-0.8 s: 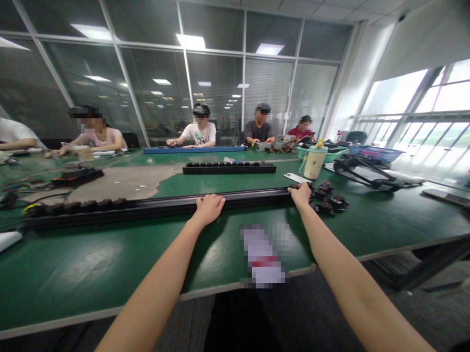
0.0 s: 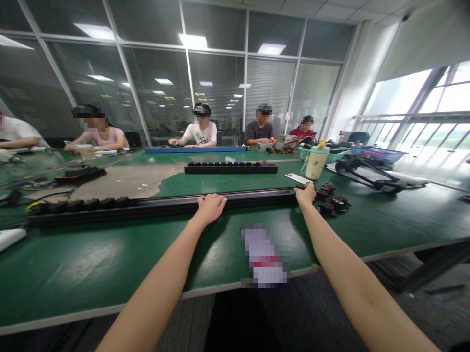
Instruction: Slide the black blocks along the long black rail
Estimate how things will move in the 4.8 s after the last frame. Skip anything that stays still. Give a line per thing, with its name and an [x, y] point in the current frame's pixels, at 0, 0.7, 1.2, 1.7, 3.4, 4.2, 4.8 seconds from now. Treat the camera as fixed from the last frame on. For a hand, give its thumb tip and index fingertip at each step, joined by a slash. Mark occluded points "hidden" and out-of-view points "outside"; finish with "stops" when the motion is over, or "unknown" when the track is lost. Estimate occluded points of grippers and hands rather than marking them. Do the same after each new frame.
black socket block: [301, 187] [309, 187] stops
right hand: [295, 189]/[302, 185] [299, 191]/[302, 189] [307, 188]/[307, 183] [287, 184]/[286, 178] [289, 190]/[291, 193] stops

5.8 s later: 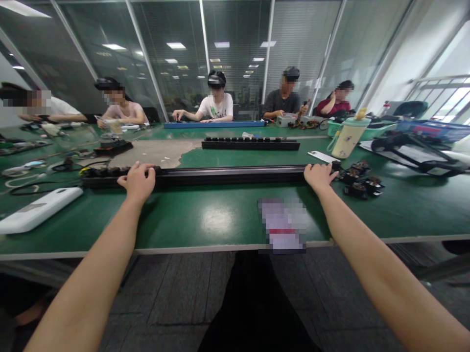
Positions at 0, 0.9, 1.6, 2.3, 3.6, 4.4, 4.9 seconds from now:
black socket block: [154, 171] [155, 172] [160, 171] [163, 172] [164, 174] stops
left hand: [152, 169]/[156, 168] [156, 172]/[156, 168] [162, 172]/[162, 168] [164, 173]/[165, 168] [161, 180]/[165, 170] stops
right hand: [310, 167]/[312, 170] [286, 167]/[286, 166] [275, 171]/[275, 168] stops

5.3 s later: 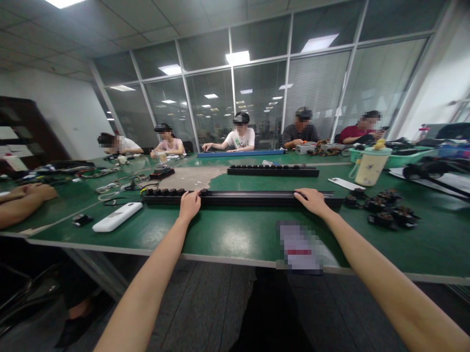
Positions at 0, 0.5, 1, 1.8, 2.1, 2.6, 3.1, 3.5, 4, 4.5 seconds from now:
black socket block: [203, 194] [206, 194] [207, 193] [210, 193] [210, 194] [212, 192] stops
left hand: [198, 196]/[203, 191] [201, 196]/[205, 192] [205, 198]/[207, 193] [209, 199]/[209, 193] [209, 199]/[210, 193] [211, 198]/[210, 193] stops

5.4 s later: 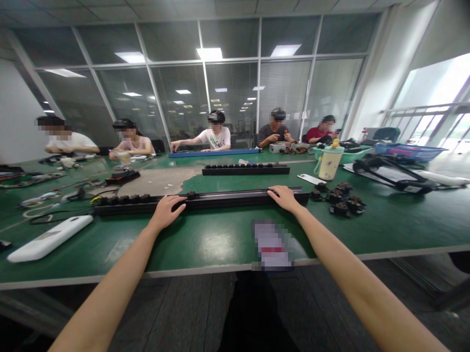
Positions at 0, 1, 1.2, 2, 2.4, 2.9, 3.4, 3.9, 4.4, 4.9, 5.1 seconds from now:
black socket block: [191, 196] [191, 195] [194, 195] [197, 195] [198, 196] [199, 196] [199, 195] [201, 196] [202, 195] stops
left hand: [185, 205]/[188, 200] [193, 192]/[189, 195] [200, 194]/[191, 195] [201, 194]/[193, 197] [202, 196]/[196, 199] [203, 196]/[197, 199] [203, 195]/[199, 199] [204, 195]/[200, 199] [206, 196]/[202, 198] stops

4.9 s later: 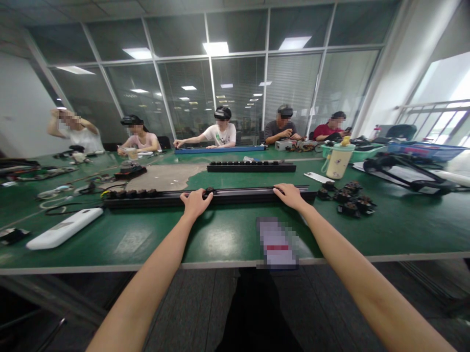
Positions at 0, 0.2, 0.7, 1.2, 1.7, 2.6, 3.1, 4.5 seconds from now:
black socket block: [209, 192] [210, 191] [211, 192] [212, 192] [213, 192] [216, 191] [216, 191] [223, 191]
left hand: [212, 193]/[208, 195] [213, 193]/[209, 195] [214, 194]/[210, 195] [215, 194]/[212, 195] [216, 195]/[212, 195] [222, 199]/[214, 195] [222, 200]/[215, 194] [226, 204]/[222, 192]

